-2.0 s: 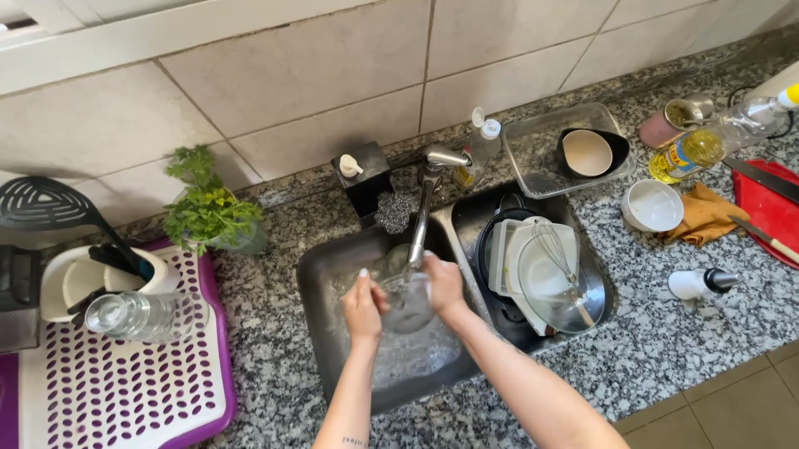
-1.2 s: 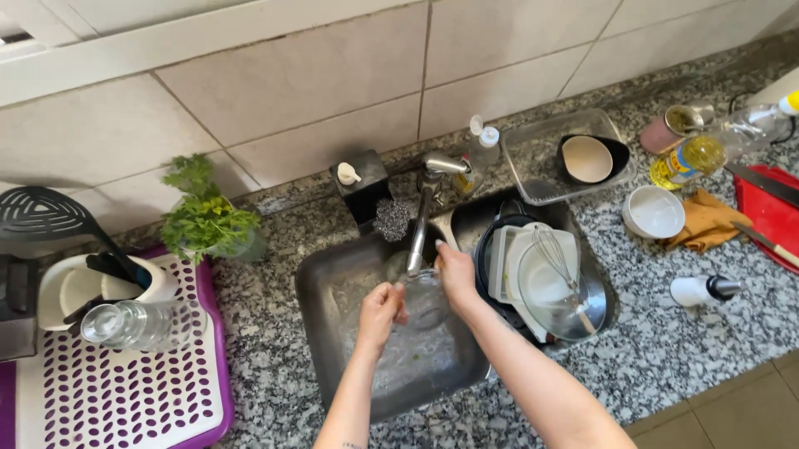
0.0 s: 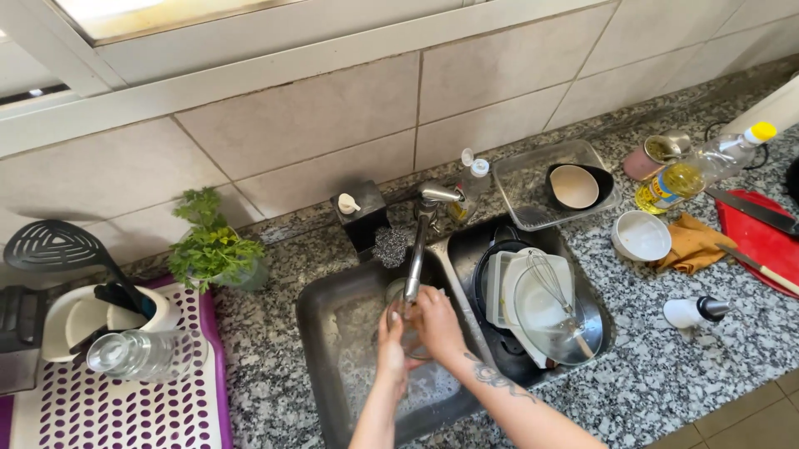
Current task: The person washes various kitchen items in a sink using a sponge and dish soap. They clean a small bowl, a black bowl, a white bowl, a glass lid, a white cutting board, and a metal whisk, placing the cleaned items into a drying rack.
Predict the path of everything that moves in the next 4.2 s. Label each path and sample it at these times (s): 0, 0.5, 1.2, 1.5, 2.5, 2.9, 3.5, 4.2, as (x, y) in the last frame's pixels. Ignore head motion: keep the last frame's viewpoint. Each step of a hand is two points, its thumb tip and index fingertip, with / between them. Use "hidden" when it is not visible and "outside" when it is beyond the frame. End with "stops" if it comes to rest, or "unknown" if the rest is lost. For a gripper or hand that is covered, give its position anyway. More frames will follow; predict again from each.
clear glass bowl: (409, 327) (398, 328) (402, 327) (404, 327) (389, 330) (415, 317) (407, 327) (373, 351)
left hand: (394, 312)/(394, 303) (370, 311)/(370, 300) (385, 286)/(397, 293) (386, 303)/(397, 297) (401, 358)/(404, 350) (395, 325)/(399, 320) (420, 289)/(413, 299) (355, 356)/(357, 346)
right hand: (412, 318)/(409, 313) (389, 331)/(385, 333) (416, 309)/(406, 316) (411, 282)/(404, 285) (411, 322)/(401, 329) (441, 292)/(424, 308) (421, 321)/(415, 319) (384, 328)/(372, 336)

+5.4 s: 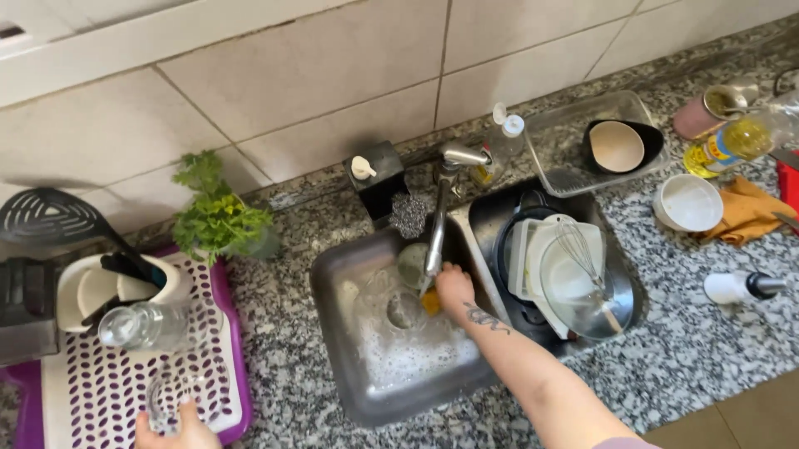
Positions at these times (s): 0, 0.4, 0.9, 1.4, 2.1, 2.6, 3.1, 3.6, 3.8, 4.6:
clear glass bowl: (185, 394) (183, 394) (183, 394) (183, 394) (183, 394) (183, 394) (183, 394) (183, 394) (183, 394) (154, 406)
small green bowl: (417, 264) (396, 297) (377, 314) (419, 296) (416, 289) (414, 283) (408, 281) (433, 297) (435, 293) (403, 329)
yellow sponge: (431, 301) (445, 281) (423, 312) hidden hidden (442, 265) (445, 270) stops
left hand: (192, 395)/(146, 413) (415, 306)/(374, 272) (357, 296)/(370, 299) (400, 281)/(431, 280) (430, 269)/(454, 274) (399, 281)/(400, 279) (383, 293)/(388, 284) (402, 292)/(413, 288) (400, 287)/(406, 276) (208, 397)/(134, 386)
right hand: (447, 282)/(440, 279) (410, 280)/(417, 299) (420, 312)/(427, 301) (424, 283)/(420, 282) (436, 249)/(422, 261) (432, 258)/(432, 253) (428, 265)/(422, 269) (449, 321)/(450, 325) (454, 312)/(450, 317) (422, 327)/(420, 323)

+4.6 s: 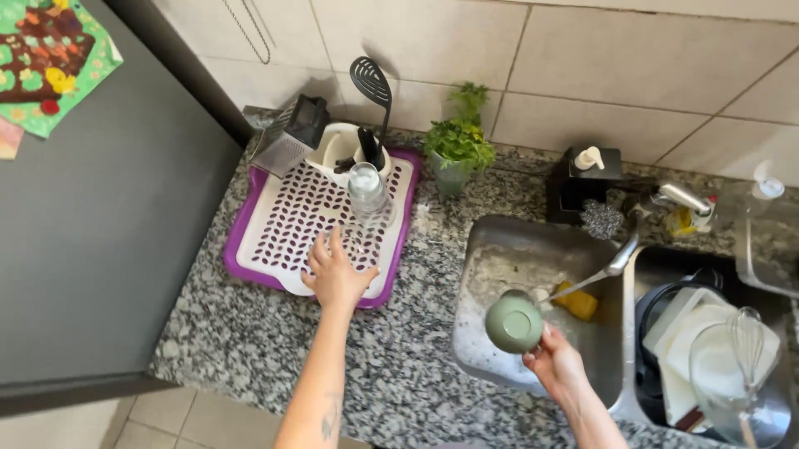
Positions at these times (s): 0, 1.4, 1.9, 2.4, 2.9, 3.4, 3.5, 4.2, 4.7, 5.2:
clear glass bowl: (342, 253) hidden hidden (284, 234) (284, 234) (284, 234) (284, 234) hidden hidden hidden
small green bowl: (514, 323) (355, 261) (355, 261) (355, 261) (355, 261) (355, 261) (355, 261) hidden hidden hidden
small beige bowl: outside outside outside outside (550, 266) (539, 276) (547, 294) (561, 288) (584, 285) (550, 278)
yellow sponge: (576, 299) (576, 299) (576, 299) (576, 299) (576, 299) (557, 314) (554, 317) hidden hidden (607, 266)
right hand: (544, 329)/(543, 324) (660, 367)/(663, 357) outside outside (558, 298)/(564, 291) (565, 326)/(558, 308) (558, 338)/(553, 321) (558, 299)/(558, 301) (572, 288)/(567, 292) (614, 266)/(605, 260)

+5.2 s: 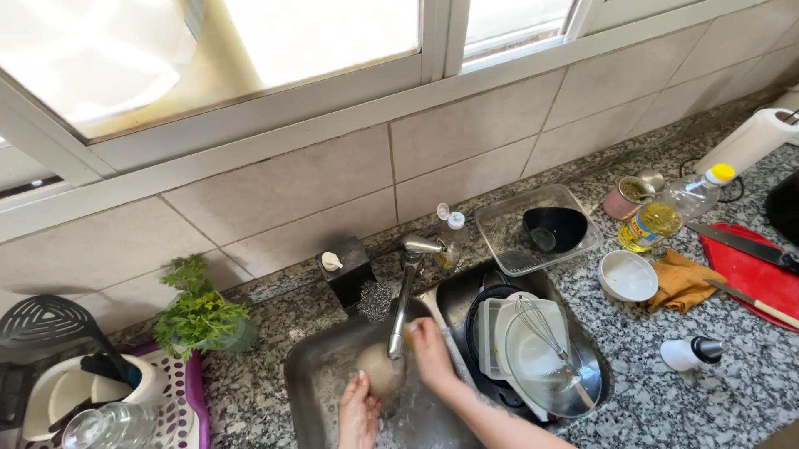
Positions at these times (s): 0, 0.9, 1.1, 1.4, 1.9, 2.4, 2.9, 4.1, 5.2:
small beige bowl: (380, 370) (388, 378) (389, 385) (388, 393) (380, 387) (385, 376) (392, 389) (386, 378) outside
yellow sponge: (409, 335) (396, 365) (393, 371) (393, 400) (386, 395) (389, 388) hidden (424, 386) (461, 386)
left hand: (365, 374)/(368, 373) (363, 364)/(365, 366) (376, 369)/(367, 364) (369, 368)/(384, 367) (369, 363)/(376, 358) (359, 353)/(368, 339) (367, 366)/(393, 370) (401, 394)/(404, 395) outside
right hand: (412, 335)/(406, 331) (399, 353)/(395, 362) (386, 360)/(384, 364) (393, 403)/(391, 401) (388, 408)/(381, 399) (378, 379)/(373, 373) (398, 413)/(388, 393) (417, 364)/(412, 348) (451, 353)/(452, 370)

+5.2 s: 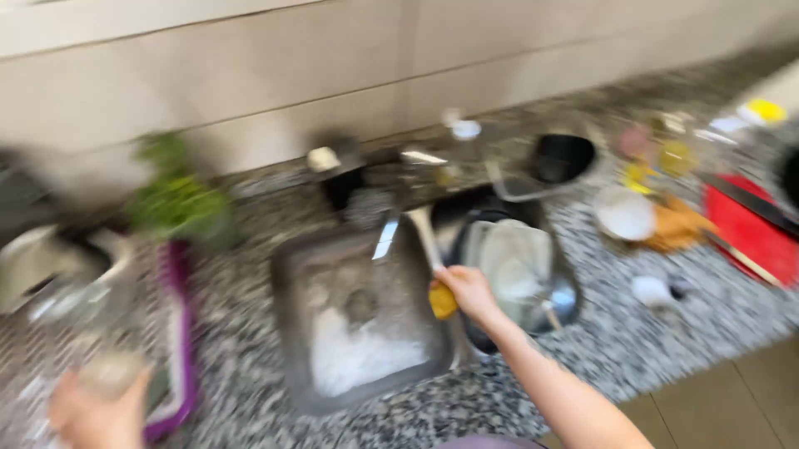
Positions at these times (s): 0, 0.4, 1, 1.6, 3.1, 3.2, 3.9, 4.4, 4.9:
black bowl: (562, 158) (561, 154) (382, 297) (379, 297) (378, 296) (379, 296) (391, 287) (371, 284) (385, 296)
yellow sponge: (442, 299) (438, 302) (431, 305) hidden hidden (357, 268) (391, 263) (416, 260) hidden
right hand: (437, 269)/(435, 284) (532, 178)/(540, 179) (419, 311)/(414, 298) (381, 300)/(380, 297) (381, 288)/(375, 290) (366, 282)/(362, 285) (377, 265)/(382, 266) (414, 246)/(414, 254) (367, 257)/(375, 252)

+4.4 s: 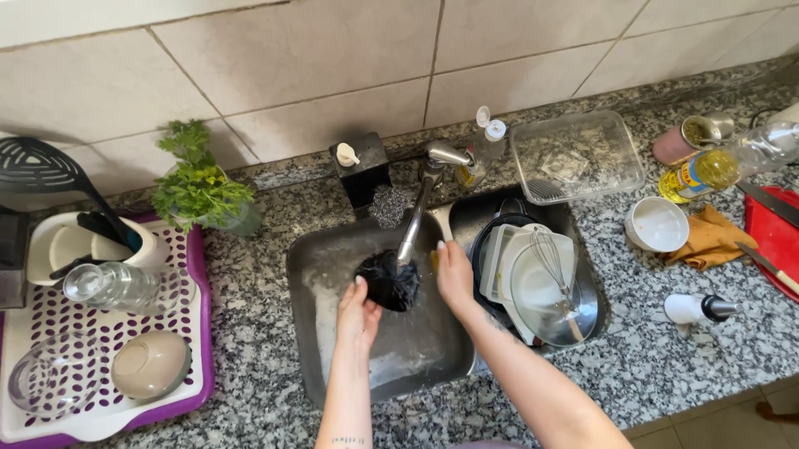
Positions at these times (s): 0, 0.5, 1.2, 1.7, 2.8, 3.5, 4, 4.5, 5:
black bowl: (388, 281) (403, 294) (147, 340) (138, 364) (145, 366) (145, 366) (145, 366) hidden hidden
yellow sponge: (436, 259) hidden hidden (460, 250) (446, 312) (460, 311) (435, 295) (424, 304) (620, 255)
dish soap bottle: (482, 153) (482, 153) (482, 153) (482, 153) (521, 265) (557, 272) (513, 182) (491, 146) (491, 146)
left hand: (364, 275)/(367, 275) (383, 302)/(384, 290) (100, 354)/(97, 380) (175, 342)/(154, 351) (422, 301)/(425, 297) (436, 301)/(438, 296) (415, 289)/(417, 284) (407, 299)/(407, 296) (488, 295)/(488, 280)
right hand: (435, 246)/(434, 253) (386, 253)/(394, 249) (405, 273)/(410, 289) (459, 249)/(462, 238) (518, 268)/(500, 274) (546, 273)/(541, 277) (527, 211)/(531, 184) (488, 178)/(514, 152) (617, 255)/(659, 236)

